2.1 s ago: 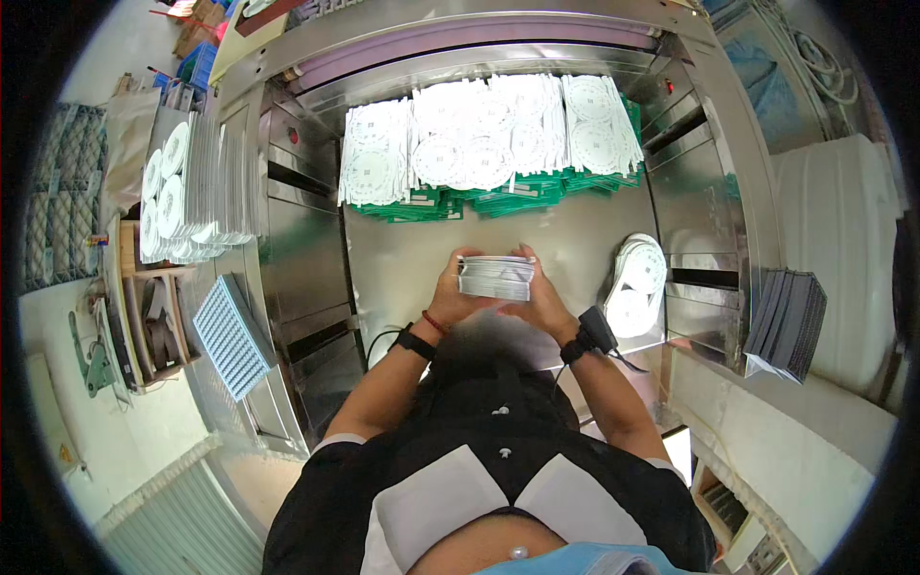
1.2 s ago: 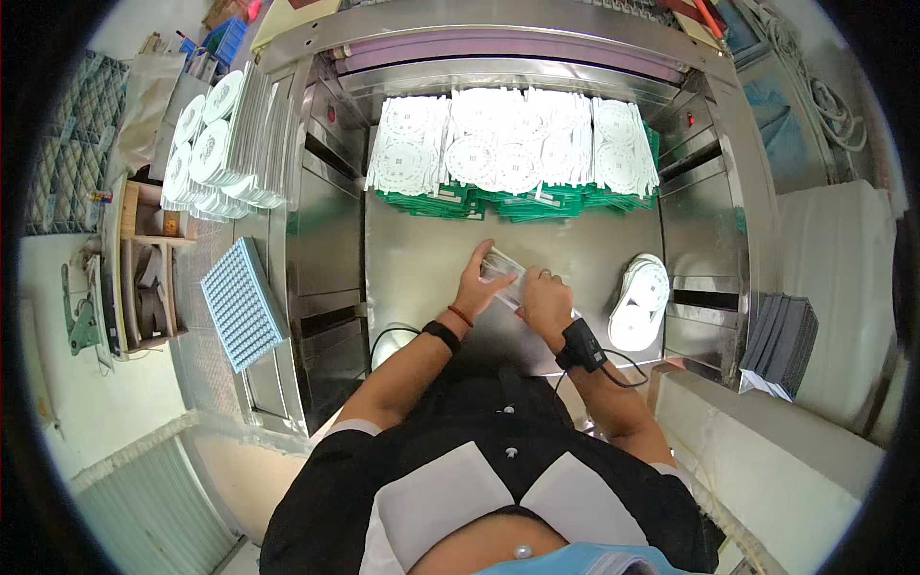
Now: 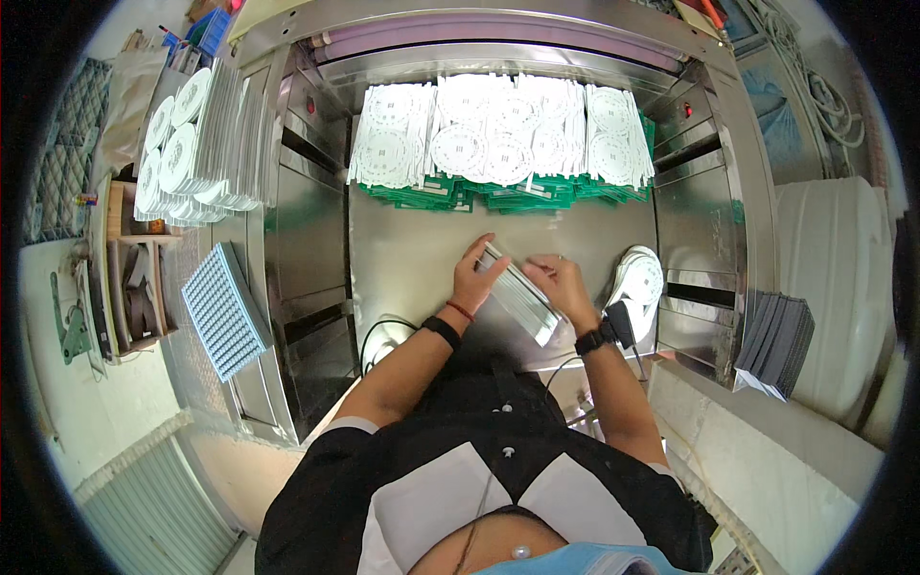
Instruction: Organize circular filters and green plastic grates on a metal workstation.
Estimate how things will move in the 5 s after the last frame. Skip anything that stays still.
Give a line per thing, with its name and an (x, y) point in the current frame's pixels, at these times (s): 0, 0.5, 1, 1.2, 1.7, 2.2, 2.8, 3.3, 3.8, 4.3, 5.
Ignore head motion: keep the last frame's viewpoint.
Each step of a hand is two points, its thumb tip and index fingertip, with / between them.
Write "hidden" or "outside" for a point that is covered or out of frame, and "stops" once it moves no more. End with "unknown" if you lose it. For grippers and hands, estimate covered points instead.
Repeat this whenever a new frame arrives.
stack of white double-disc boards: (520, 295) (519, 296) (518, 296) (514, 297) (507, 298) (503, 294) (498, 290) (509, 293) (522, 301) (517, 298) (512, 294)
white double-disc panel with rails: hidden (529, 272) (552, 272) (552, 272) (552, 272) (552, 272) (552, 272) (552, 272) (552, 272) hidden hidden
white double-disc panel with rails: hidden hidden hidden hidden hidden hidden hidden hidden (591, 272) (563, 258) (563, 258)
left hand: (507, 265)/(494, 242) (510, 265)/(498, 241) (508, 265)/(498, 248) (509, 266)/(499, 248) (492, 257)/(499, 249) (502, 269)/(500, 251) (502, 282)/(499, 253) (500, 283)/(499, 253) (502, 273)/(497, 261) (499, 277)/(494, 262) (502, 268)/(500, 250)
right hand: (529, 275)/(529, 269) (513, 236)/(517, 234) (537, 278)/(537, 278) (528, 298)/(531, 290) (502, 279)/(504, 275) (508, 281)/(513, 277) (497, 280)/(502, 273) (535, 303)/(541, 298) (613, 237)/(616, 233) (529, 315)/(540, 287) (507, 332)/(540, 277)

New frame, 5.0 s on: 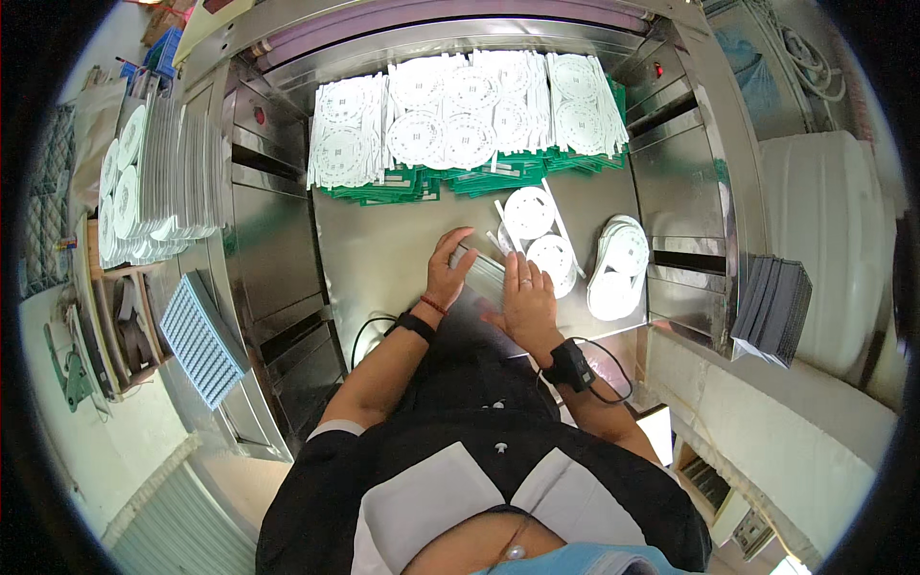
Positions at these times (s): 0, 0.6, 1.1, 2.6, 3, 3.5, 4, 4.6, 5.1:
stack of white double-disc boards: (487, 282) (514, 282) (629, 272) (639, 271) stops
white double-disc panel with rails: (539, 239) (539, 239) (533, 242) (478, 281) stops
stack of white railed disc panels: (585, 105) (585, 105) (585, 105) (572, 107) (570, 111) (567, 113) (606, 152) (395, 250) (392, 236)
left hand: (475, 255)/(472, 236) (493, 250)/(494, 235) (500, 222)/(496, 225) (482, 151)/(469, 124) (500, 144)/(481, 110) (503, 145)/(482, 110) (497, 140)/(470, 107) (408, 265)/(371, 248) (368, 254)/(359, 222)
right hand: (489, 320)/(516, 260) (511, 316)/(533, 285) (639, 280)/(638, 278) (555, 105)/(600, 113) (558, 100)/(605, 106) (570, 105)/(597, 109) (617, 156)/(637, 155) (412, 262)/(404, 224) (408, 257)/(413, 227)

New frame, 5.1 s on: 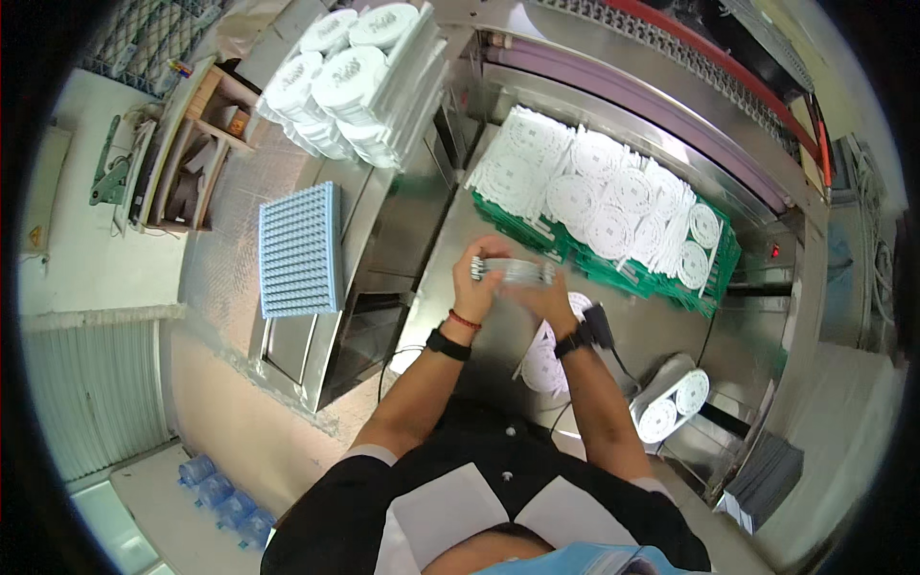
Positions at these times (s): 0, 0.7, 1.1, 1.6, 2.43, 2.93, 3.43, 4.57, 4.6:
stack of white railed disc panels: (513, 270) (563, 346) (563, 346) (563, 346) (563, 346) (563, 346) (563, 346) hidden hidden
white double-disc panel with rails: (699, 244) (699, 244) (694, 244) (714, 267) hidden hidden hidden hidden hidden
stack of white railed disc panels: (660, 218) (660, 218) (660, 218) (660, 218) (651, 214) (660, 215) (653, 356) (566, 344) (566, 344)
left hand: (502, 277)/(498, 243) (548, 243)/(529, 241) (583, 202)/(571, 173) (589, 208)/(573, 173) (595, 216)/(591, 180) (597, 216)/(592, 180) (597, 212)/(589, 177) (520, 163)/(486, 144) (523, 159)/(488, 140)
right hand: (509, 294)/(524, 271) (568, 361)/(584, 348) (693, 267)/(708, 278) (718, 285)/(723, 296) (649, 235)/(680, 248) (659, 231)/(658, 236) (632, 378)/(649, 394) (629, 280)/(649, 280) (633, 263)/(654, 264)

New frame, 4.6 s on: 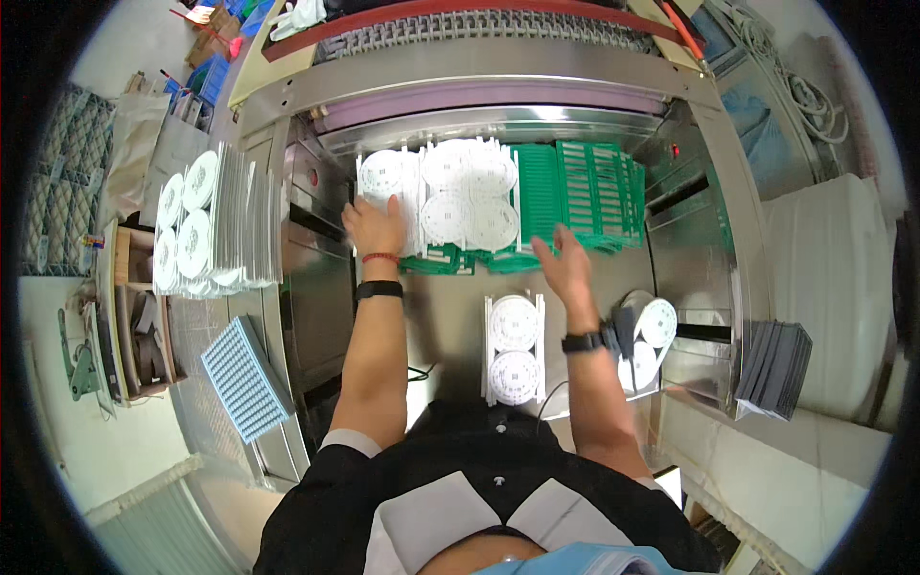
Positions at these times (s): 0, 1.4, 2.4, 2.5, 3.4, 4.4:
stack of white railed disc panels: (469, 196) (603, 269) (541, 345) (523, 347) (515, 340) (515, 340)
stack of white railed disc panels: (388, 200) (388, 200) (401, 203) (403, 201) (400, 207) (551, 340)
left hand: (396, 201)/(360, 199) (396, 194)/(362, 201) (395, 214)/(370, 216) (396, 208)/(370, 213) (393, 192)/(372, 209) (473, 289)/(480, 312)
right hand: (535, 245)/(560, 232) (603, 293)/(625, 284) (545, 357)/(550, 337) (529, 354)/(533, 338) (415, 216)/(430, 219) (551, 361)/(555, 335)

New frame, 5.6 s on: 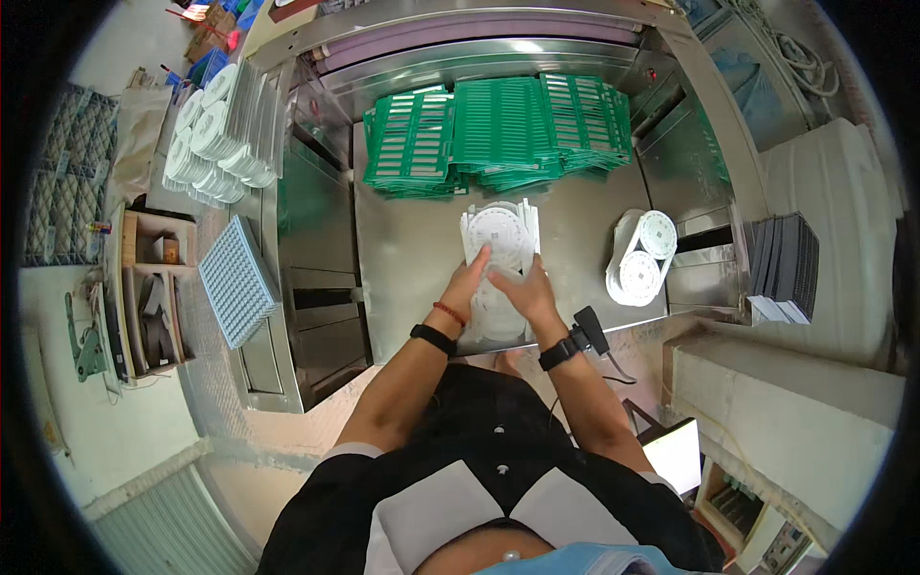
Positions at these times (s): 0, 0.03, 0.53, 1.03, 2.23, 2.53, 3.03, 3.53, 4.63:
stack of white railed disc panels: (499, 273) (495, 274) (432, 278) (416, 297) (413, 294) (499, 343) (587, 471) (557, 564) (585, 540)
stack of white railed disc panels: (499, 270) (495, 271) (428, 283) (420, 311) (415, 308) (502, 350) (597, 488) (564, 571) (587, 544)
left hand: (486, 251)/(493, 257) (484, 254)/(492, 261) (435, 291)/(422, 270) (442, 323)/(373, 283) (412, 308)/(380, 279) (486, 302)/(492, 286) (639, 393)/(627, 386) (619, 446)/(615, 441) (578, 372)/(564, 361)
right hand: (493, 279)/(529, 260) (490, 283)/(527, 263) (441, 309)/(460, 250) (437, 329)/(429, 256) (444, 329)/(435, 252) (512, 356)/(517, 297) (595, 498)/(610, 470) (553, 572)/(556, 567) (549, 547)/(545, 546)

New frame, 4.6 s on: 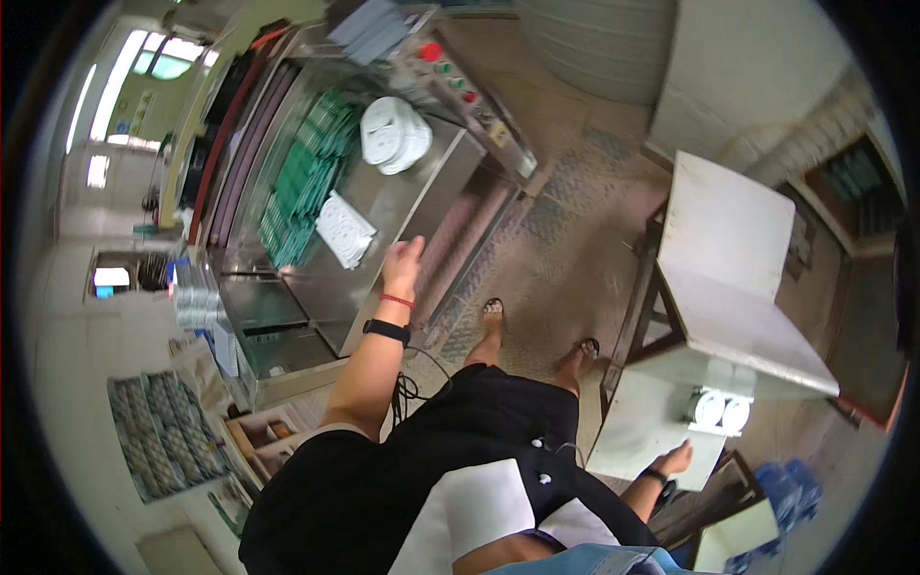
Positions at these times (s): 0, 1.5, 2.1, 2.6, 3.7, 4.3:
stack of white railed disc panels: (345, 230) (324, 224) (326, 224) (432, 265) (727, 411) (637, 350)
left hand: (419, 243)/(416, 246) (341, 234)/(349, 222) (367, 241)/(357, 228) (450, 290)/(463, 262) (521, 281)/(522, 270) (367, 149)/(383, 155)
right hand: (690, 444)/(688, 446) (376, 263)/(391, 245) (386, 257)/(389, 224) (450, 307)/(476, 284) (722, 427)/(722, 428) (461, 205)/(485, 185)

